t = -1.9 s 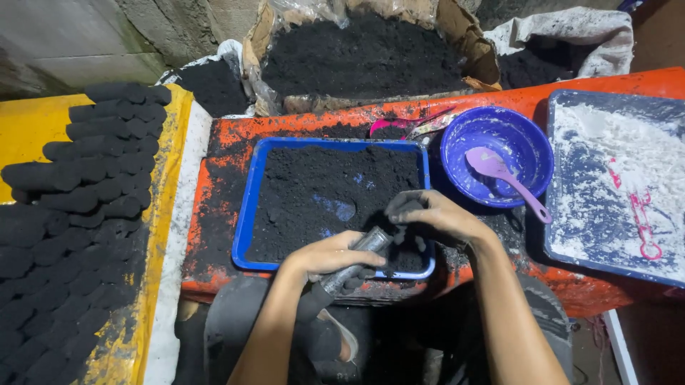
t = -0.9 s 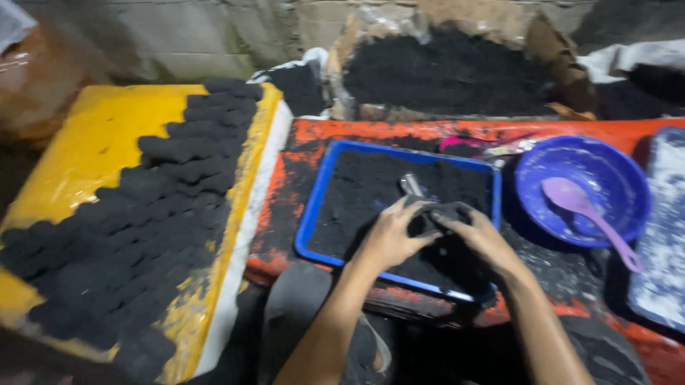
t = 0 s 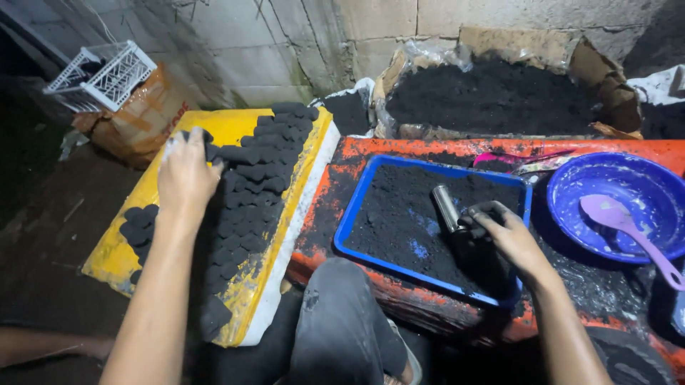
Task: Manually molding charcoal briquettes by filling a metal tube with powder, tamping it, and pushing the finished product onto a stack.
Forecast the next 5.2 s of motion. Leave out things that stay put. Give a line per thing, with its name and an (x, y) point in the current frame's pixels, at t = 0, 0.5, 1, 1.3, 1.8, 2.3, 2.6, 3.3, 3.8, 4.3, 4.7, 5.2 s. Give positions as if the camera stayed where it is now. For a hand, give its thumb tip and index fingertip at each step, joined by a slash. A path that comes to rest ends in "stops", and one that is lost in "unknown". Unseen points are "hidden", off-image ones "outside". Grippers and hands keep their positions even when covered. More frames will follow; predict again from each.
metal tube mold: (446, 207) (446, 207) (446, 207) (446, 207) (446, 207) (446, 207) (446, 207) (418, 205) (416, 200) (424, 202) (424, 204) (424, 191)
black tamping rod: hidden hidden hidden hidden hidden hidden hidden (449, 218) (470, 195) (487, 199) (480, 203) (476, 197)
cylindrical charcoal briquette: (203, 144) (229, 152) (235, 155) stops
left hand: (220, 166)/(200, 135) (233, 172)/(232, 139) (246, 182)/(237, 146) (248, 177)/(221, 147) (248, 174)/(214, 141) (433, 223)/(427, 213) (437, 226)/(441, 202) (409, 180)/(401, 176) (401, 175)/(396, 178) (410, 176)/(410, 186) (409, 169)/(395, 178) (413, 172)/(391, 179)
right hand: (473, 211)/(471, 210) (472, 221)/(472, 211) (464, 222)/(475, 207) (466, 225)/(481, 206) (469, 226)/(474, 208) (432, 224)/(431, 191) (465, 214)/(481, 197) (452, 226)/(448, 201) (496, 195)/(512, 188) (521, 200)/(522, 197) (527, 193)/(524, 199) (520, 193)/(522, 204)

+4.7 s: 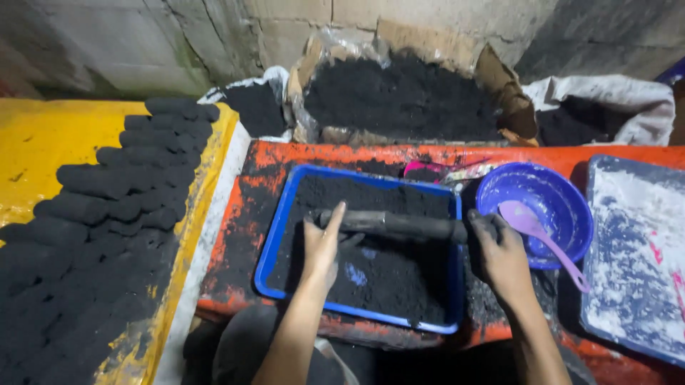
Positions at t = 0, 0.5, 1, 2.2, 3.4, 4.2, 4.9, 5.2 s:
metal tube mold: (358, 221) (354, 206) (369, 216) (380, 221) (355, 205) (371, 218) (358, 211) (364, 214)
black tamping rod: (425, 228) (419, 220) (436, 225) (460, 228) (407, 220) (395, 214) (383, 208) (383, 208)
left hand: (346, 195)/(327, 201) (351, 198)/(321, 201) (344, 208)/(343, 206) (355, 209)/(367, 215) (328, 200)/(331, 200) (385, 237)/(360, 209) (370, 225)/(352, 203) (378, 229)/(359, 207)
right hand: (474, 218)/(468, 222) (467, 218)/(465, 226) (484, 221)/(478, 219) (507, 215)/(498, 237) (423, 255)/(428, 233) (416, 228)/(416, 215) (394, 299)/(388, 271) (400, 303)/(405, 258)

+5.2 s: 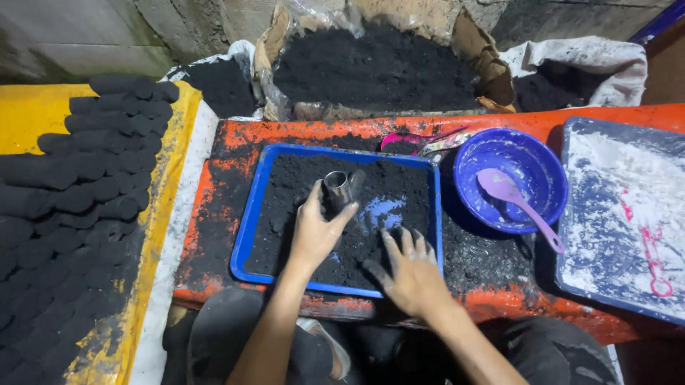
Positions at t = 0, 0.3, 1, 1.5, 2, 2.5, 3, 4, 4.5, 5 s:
metal tube mold: (338, 189) (343, 192) (360, 199) (380, 212) (382, 212) (378, 215) (377, 215) (353, 203) (348, 199) (348, 199)
left hand: (353, 204)/(333, 182) (361, 206)/(345, 188) (376, 216)/(360, 190) (390, 227)/(378, 198) (389, 228)/(373, 201) (385, 232)/(372, 204) (375, 231)/(370, 205) (363, 216)/(347, 190) (361, 212)/(346, 190) (359, 211)/(347, 195)
right hand: (381, 277)/(385, 232) (369, 275)/(373, 243) (393, 215)/(394, 223) (407, 142)/(401, 162) (400, 157)/(396, 157) (389, 165)/(379, 167) (403, 161)/(380, 188) (361, 264)/(365, 230) (362, 286)/(350, 272) (370, 252)/(369, 245)

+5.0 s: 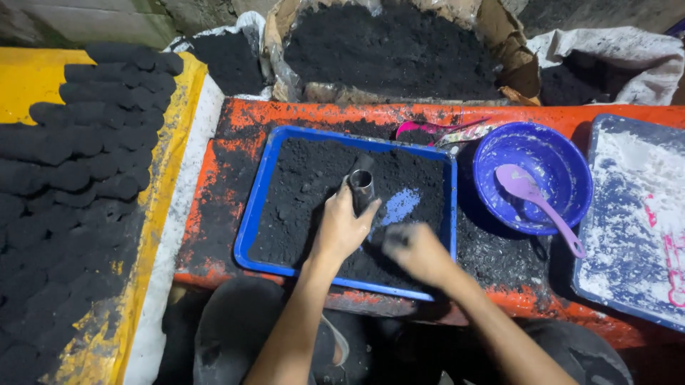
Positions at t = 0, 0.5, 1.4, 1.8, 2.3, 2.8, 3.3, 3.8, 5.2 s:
metal tube mold: (362, 189) (385, 201) (388, 207) (379, 194) (373, 193) (374, 193) (382, 200) (391, 206) (369, 194)
left hand: (373, 203)/(361, 184) (391, 213)/(376, 191) (395, 229)/(383, 198) (388, 212)/(363, 185) (386, 210)/(366, 189) (390, 210)/(364, 191) (392, 216)/(367, 189) (394, 223)/(376, 194) (374, 213)/(354, 184)
right hand: (381, 246)/(380, 238) (413, 153)/(410, 155) (396, 167)/(392, 172) (412, 220)/(413, 204) (402, 279)/(396, 247) (393, 269)/(395, 256) (425, 170)/(421, 165) (446, 124)/(422, 149) (396, 246)/(387, 228)

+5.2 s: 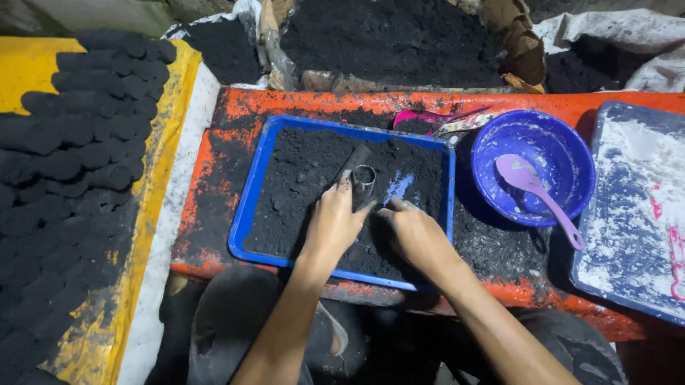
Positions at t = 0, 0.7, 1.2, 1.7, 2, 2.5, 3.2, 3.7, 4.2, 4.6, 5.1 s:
metal tube mold: (363, 184) (375, 198) (365, 188) (365, 188) (366, 189) (334, 228) (370, 208) (361, 215) hidden hidden hidden
black tamping rod: (350, 168) (350, 168) (350, 168) (350, 168) (350, 168) (363, 162) (414, 171) (368, 187) (350, 177) (358, 174) (360, 161)
left hand: (368, 203)/(348, 173) (365, 218)/(360, 182) (358, 213)/(349, 180) (357, 217)/(350, 180) (360, 217)/(353, 180) (346, 244)/(342, 225) (367, 226)/(363, 199) (357, 229)/(358, 211) (370, 200)/(373, 207) (381, 213)/(377, 208) (369, 211)/(368, 203)
right hand: (390, 237)/(382, 219) (396, 224)/(374, 198) (394, 201)/(374, 170) (380, 202)/(362, 187) (389, 204)/(372, 192) (359, 221)/(324, 187) (492, 109)/(449, 137) (383, 145)/(366, 175) (353, 155)/(335, 173) (369, 147)/(340, 176) (359, 121)/(344, 151)

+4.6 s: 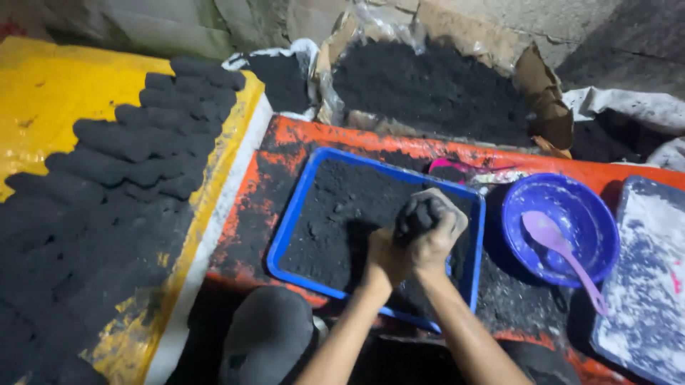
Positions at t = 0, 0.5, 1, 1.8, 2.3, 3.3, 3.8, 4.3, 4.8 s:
metal tube mold: hidden hidden hidden (386, 271) (381, 272) (387, 282) (394, 281) (422, 278) (421, 307)
black tamping rod: (421, 218) (421, 206) (438, 252) (406, 336) (400, 349) (405, 354) (409, 347) (373, 336) (358, 331)
cylindrical charcoal briquette: hidden hidden hidden hidden hidden (372, 235) (383, 233) (455, 249) (465, 299)
left hand: (411, 251)/(407, 245) (405, 248)/(403, 240) (388, 276)/(386, 246) (377, 237)/(375, 230) (375, 235)/(387, 250) (384, 244)/(392, 259) (414, 264)/(408, 271) (432, 325)/(424, 309) (418, 346)/(406, 324)
right hand: (432, 196)/(399, 217) (423, 171)/(404, 194) (449, 246)/(441, 223) (409, 364)/(448, 330) (397, 376)/(430, 329) (396, 365)/(430, 318) (402, 353)/(438, 306) (507, 255)/(502, 241) (455, 283)/(447, 258)

